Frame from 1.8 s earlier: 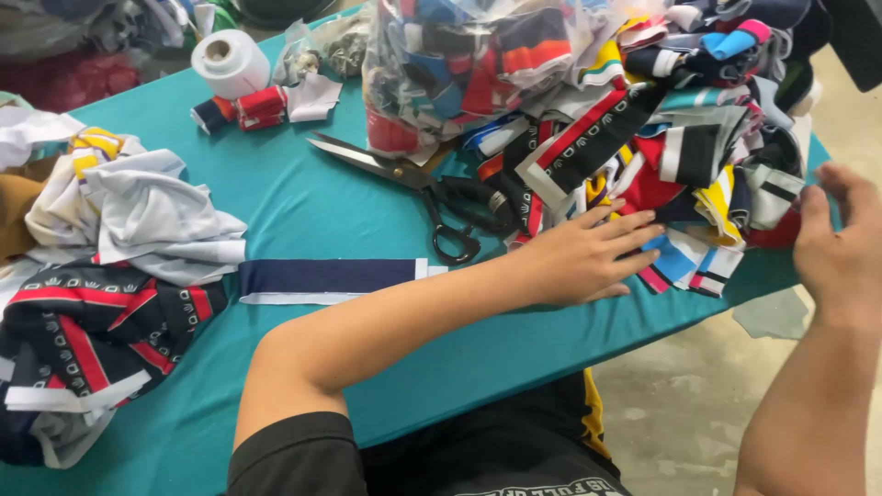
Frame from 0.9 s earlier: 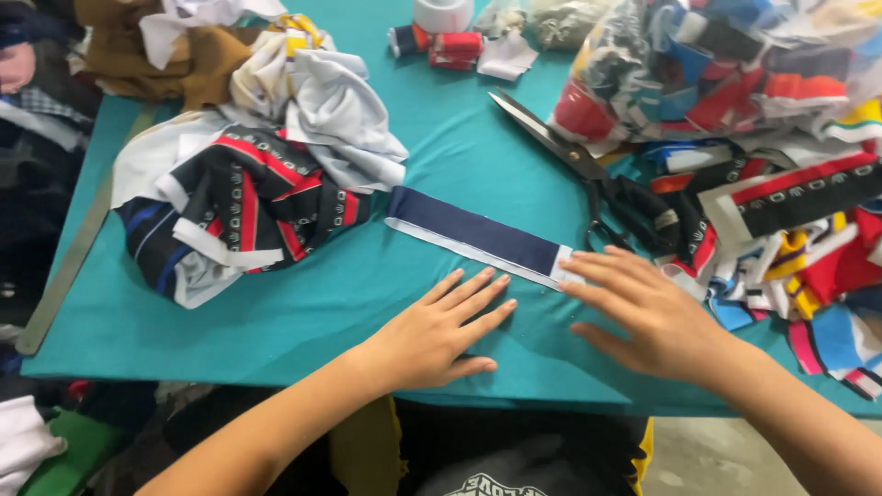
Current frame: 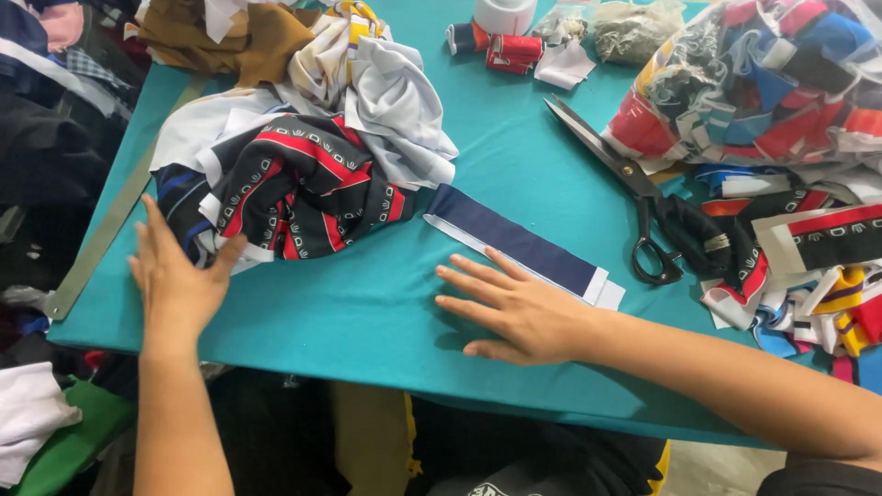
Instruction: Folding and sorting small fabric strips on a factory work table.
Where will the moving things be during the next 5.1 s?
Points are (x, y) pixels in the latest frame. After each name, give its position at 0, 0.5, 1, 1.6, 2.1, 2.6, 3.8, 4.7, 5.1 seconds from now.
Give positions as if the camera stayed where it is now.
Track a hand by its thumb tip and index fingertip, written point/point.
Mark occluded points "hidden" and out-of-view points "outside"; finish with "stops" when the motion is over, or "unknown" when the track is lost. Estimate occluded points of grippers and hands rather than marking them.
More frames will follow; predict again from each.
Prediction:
navy fabric strip with white edges: (520, 247) (520, 247) (520, 247) (515, 244) (510, 239) (509, 233) (528, 227) (520, 231) (518, 232)
left hand: (239, 238)/(147, 198) (267, 192)/(258, 181) (498, 206)/(506, 181) (569, 269)/(566, 236) (581, 263)/(575, 254) (576, 247)/(579, 246) (581, 217)/(581, 221) (593, 248)/(587, 241) (597, 259)/(575, 240)
right hand: (467, 354)/(439, 301) (611, 230)/(614, 203) (616, 228)/(616, 215) (594, 251)/(594, 241) (596, 249)/(593, 236) (591, 256)/(596, 245) (613, 230)/(606, 222) (593, 248)/(588, 239) (598, 254)/(582, 254)

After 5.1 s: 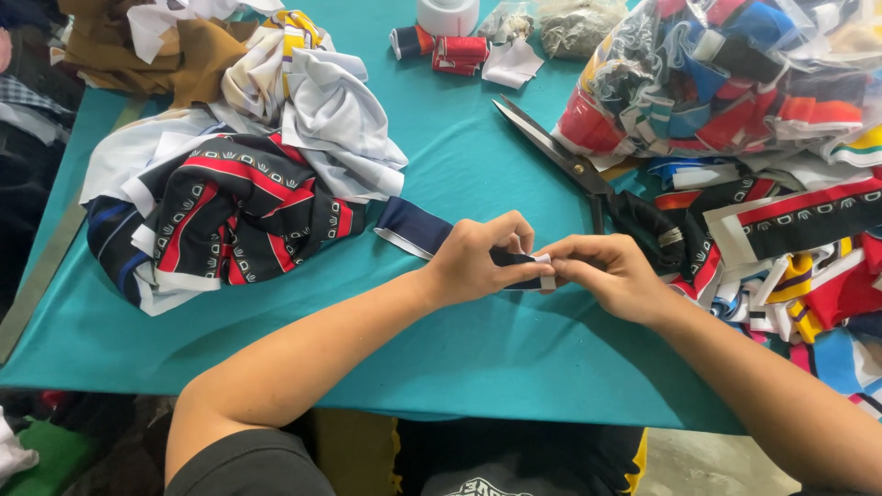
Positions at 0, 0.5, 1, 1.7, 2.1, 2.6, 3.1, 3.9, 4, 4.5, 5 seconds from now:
navy fabric strip with white edges: (466, 245) (465, 247) (465, 248) (471, 249) (511, 240) (557, 208) (543, 204) (532, 198) (530, 199) (529, 209) (523, 222)
left hand: (546, 267)/(523, 250) (544, 268)/(522, 249) (546, 272)/(524, 248) (543, 261)/(547, 250) (532, 241)/(535, 233) (491, 228)/(486, 232) (463, 219)/(448, 229) (443, 204)/(440, 191) (439, 201)/(438, 189) (437, 217)/(432, 214) (449, 224)/(442, 227)
right hand: (548, 262)/(532, 263) (540, 263)/(532, 262) (545, 260)/(536, 263) (552, 259)/(549, 254) (592, 219)/(591, 213) (668, 167)/(669, 168) (653, 172)/(653, 172) (642, 180)/(641, 179) (642, 179)/(642, 180) (636, 181)/(635, 182) (602, 181)/(603, 186)

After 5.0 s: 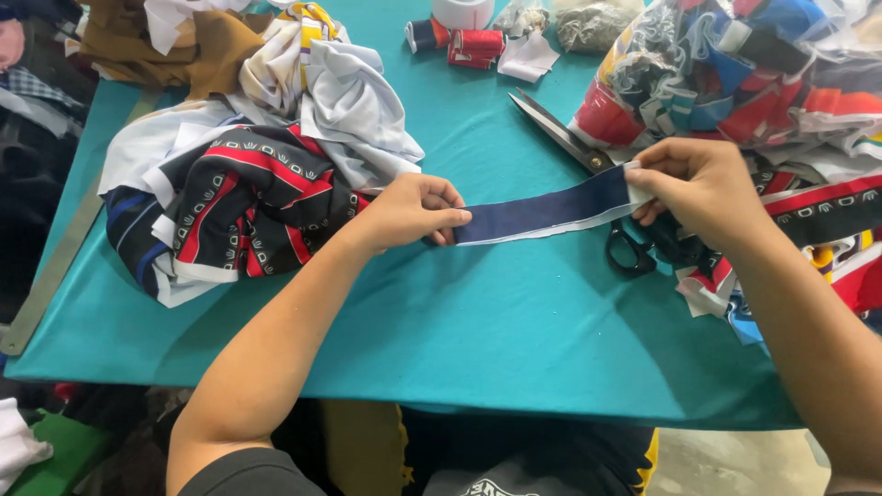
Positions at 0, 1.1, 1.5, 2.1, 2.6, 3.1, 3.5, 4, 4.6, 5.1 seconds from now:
navy fabric strip with white edges: (544, 215) (467, 230) (468, 226) (494, 222) (515, 216) (520, 214) (525, 207) (523, 207) (513, 205) (513, 210)
left hand: (470, 217)/(462, 220) (461, 218)/(465, 215) (465, 225)/(467, 218) (468, 208)/(480, 208) (470, 204)/(481, 204) (469, 210)/(477, 204) (474, 214)/(474, 198) (472, 211)/(476, 190) (466, 209)/(485, 193) (468, 205)/(481, 200)
right hand: (625, 174)/(626, 179) (466, 216)/(469, 217) (480, 215)/(463, 217) (490, 232)/(480, 215) (554, 219)/(551, 210) (558, 218)/(557, 205) (568, 204)/(562, 193) (565, 204)/(558, 191) (555, 214)/(535, 188) (552, 214)/(550, 212)

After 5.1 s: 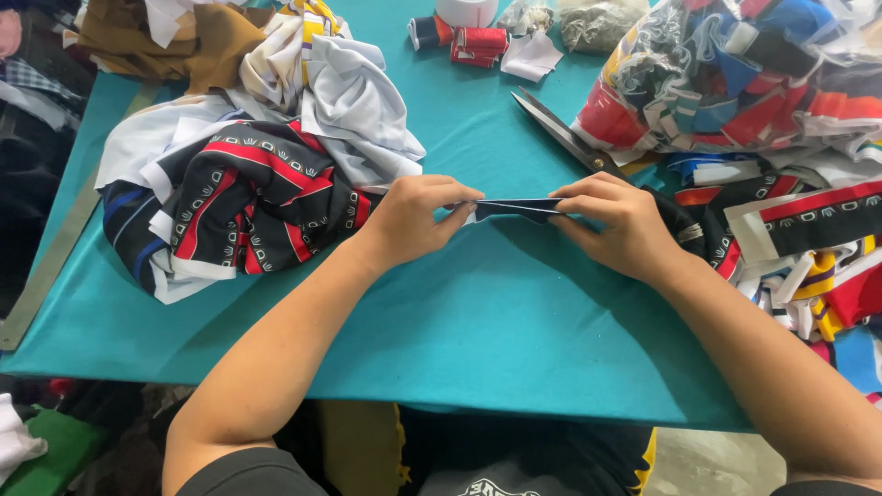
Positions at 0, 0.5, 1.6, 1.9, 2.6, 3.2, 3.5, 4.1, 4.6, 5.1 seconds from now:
navy fabric strip with white edges: (515, 209) (517, 211) (533, 225) (530, 231) (537, 233) (534, 230) (516, 241) (498, 250) stops
left hand: (469, 203)/(483, 199) (467, 204)/(494, 192) (482, 233)/(490, 215) (483, 241)/(489, 226) (490, 244)/(500, 258) (485, 244)/(486, 262) (478, 231)/(484, 252) (470, 221)/(478, 230) (493, 249)/(488, 234) (493, 244)/(505, 214)
right hand: (555, 214)/(552, 211) (558, 212)/(554, 211) (574, 206)/(572, 191) (571, 210)/(572, 189) (573, 211)/(574, 188) (572, 205)/(568, 176) (534, 219)/(525, 193) (510, 231)/(496, 214) (522, 235)/(522, 222) (514, 238)/(515, 231)

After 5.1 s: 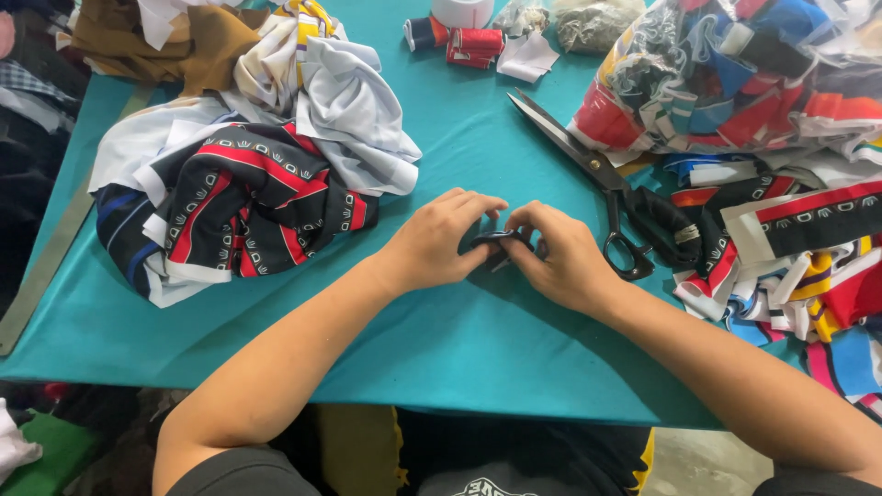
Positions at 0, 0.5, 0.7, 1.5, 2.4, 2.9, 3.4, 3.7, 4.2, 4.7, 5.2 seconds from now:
navy fabric strip with white edges: (499, 247) (509, 226) (512, 224) (511, 226) (513, 228) (517, 228) (517, 230) (509, 240) (506, 252) (506, 233) (494, 234)
left hand: (489, 247)/(501, 216) (493, 230)/(500, 218) (489, 224)/(481, 218) (493, 231)/(490, 224) (491, 229)/(488, 218) (495, 231)/(498, 227) (497, 229)/(498, 218) (492, 229)/(496, 226) (497, 237)/(498, 231) (495, 236)/(493, 223) (485, 233)/(488, 230)
right hand: (510, 240)/(511, 233) (511, 231)/(505, 219) (517, 227)/(507, 217) (517, 230)/(504, 221) (511, 230)/(503, 221) (511, 231)/(499, 219) (513, 227)/(510, 217) (505, 232)/(501, 217) (502, 237)/(496, 224) (511, 231)/(507, 216) (504, 243)/(501, 225)

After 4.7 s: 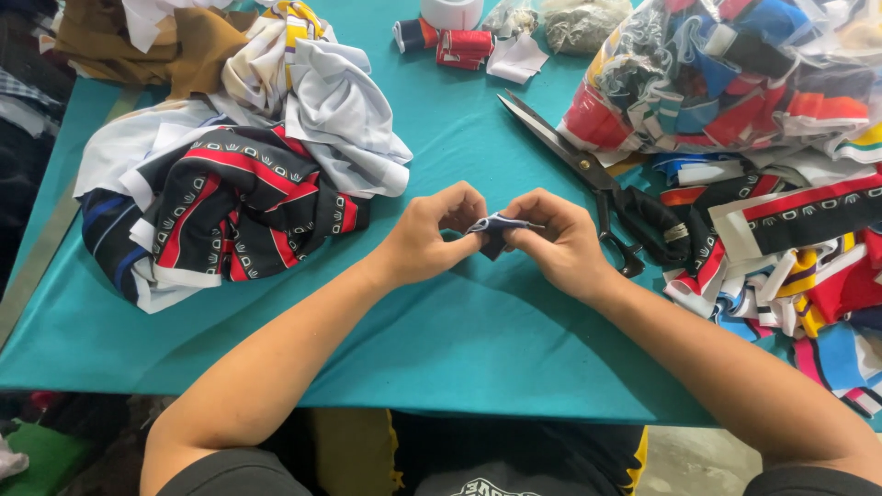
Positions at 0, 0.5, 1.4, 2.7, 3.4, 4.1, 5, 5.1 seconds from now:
left hand: (486, 237)/(484, 225) (476, 234)/(479, 232) (486, 234)/(488, 226) (494, 249)/(492, 237) (493, 254)/(491, 241) (486, 237)/(492, 228) (479, 220)/(488, 219) (483, 234)/(488, 221)

